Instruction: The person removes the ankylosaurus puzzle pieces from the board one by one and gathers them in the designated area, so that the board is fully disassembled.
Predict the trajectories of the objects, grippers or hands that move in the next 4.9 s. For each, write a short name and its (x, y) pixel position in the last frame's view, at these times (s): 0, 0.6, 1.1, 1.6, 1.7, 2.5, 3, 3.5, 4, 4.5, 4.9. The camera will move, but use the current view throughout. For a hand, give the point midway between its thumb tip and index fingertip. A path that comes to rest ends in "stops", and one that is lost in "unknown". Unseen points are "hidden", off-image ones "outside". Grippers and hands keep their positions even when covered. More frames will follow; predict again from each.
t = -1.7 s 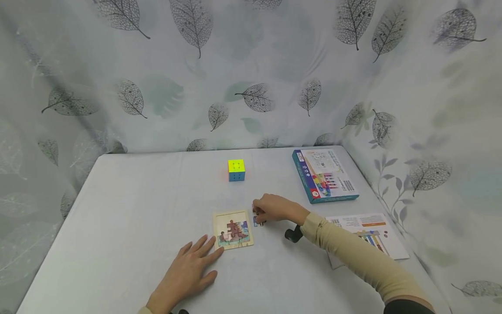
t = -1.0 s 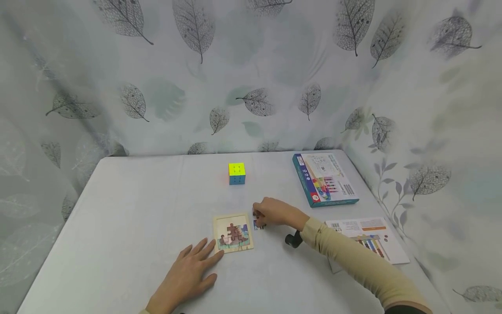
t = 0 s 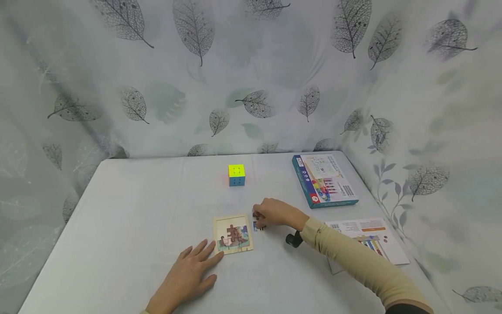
right hand: (257, 223) (246, 222) (237, 229) (235, 234) stops

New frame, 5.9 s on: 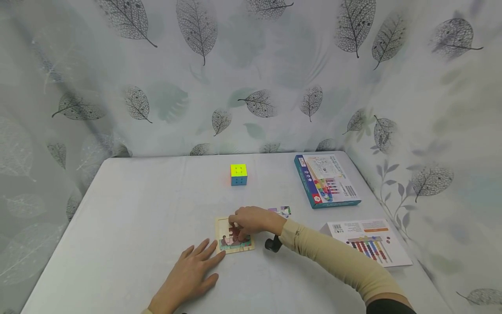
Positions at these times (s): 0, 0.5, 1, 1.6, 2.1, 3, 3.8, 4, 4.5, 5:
brown jigsaw piece: (235, 232) (236, 230) (238, 229) (238, 230) (242, 222) (273, 222) (275, 225) stops
right hand: (237, 234) (237, 233) (239, 234) (240, 230) (248, 221) (274, 220) stops

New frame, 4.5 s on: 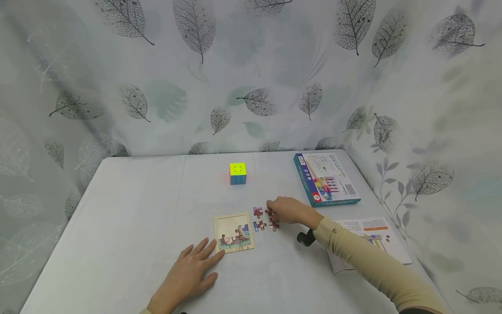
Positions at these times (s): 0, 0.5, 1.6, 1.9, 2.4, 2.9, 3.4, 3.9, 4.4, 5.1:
right hand: (273, 218) (272, 218) (261, 220) (245, 228) (243, 231) stops

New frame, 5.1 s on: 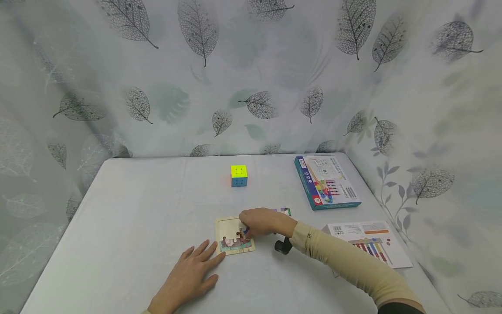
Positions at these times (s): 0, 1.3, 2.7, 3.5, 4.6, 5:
blue and brown jigsaw piece: (246, 229) (266, 217) (287, 225) stops
right hand: (248, 234) (265, 218) (287, 221) (287, 220) (281, 216) (262, 214)

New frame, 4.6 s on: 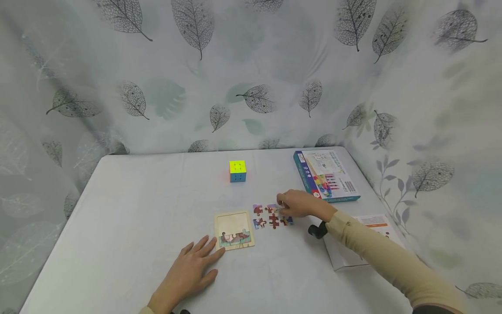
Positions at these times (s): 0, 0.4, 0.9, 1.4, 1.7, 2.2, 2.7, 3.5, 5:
right hand: (280, 210) (261, 209) (239, 222) (227, 235) (225, 237) (225, 239) (225, 240) (226, 240) (230, 233)

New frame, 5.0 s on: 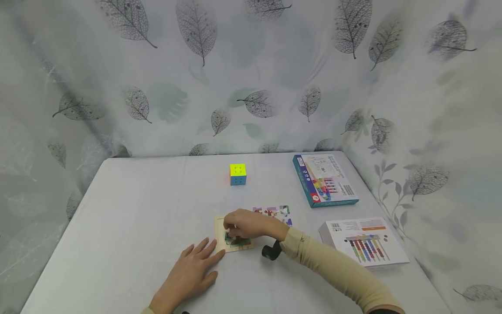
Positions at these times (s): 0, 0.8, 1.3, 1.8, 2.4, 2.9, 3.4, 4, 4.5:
teal corner jigsaw piece: (230, 237) (264, 225) (281, 221) (275, 231) (261, 240) stops
right hand: (230, 235) (267, 221) (282, 220) (275, 229) (261, 237) (258, 236) (258, 235) (256, 234) (242, 238)

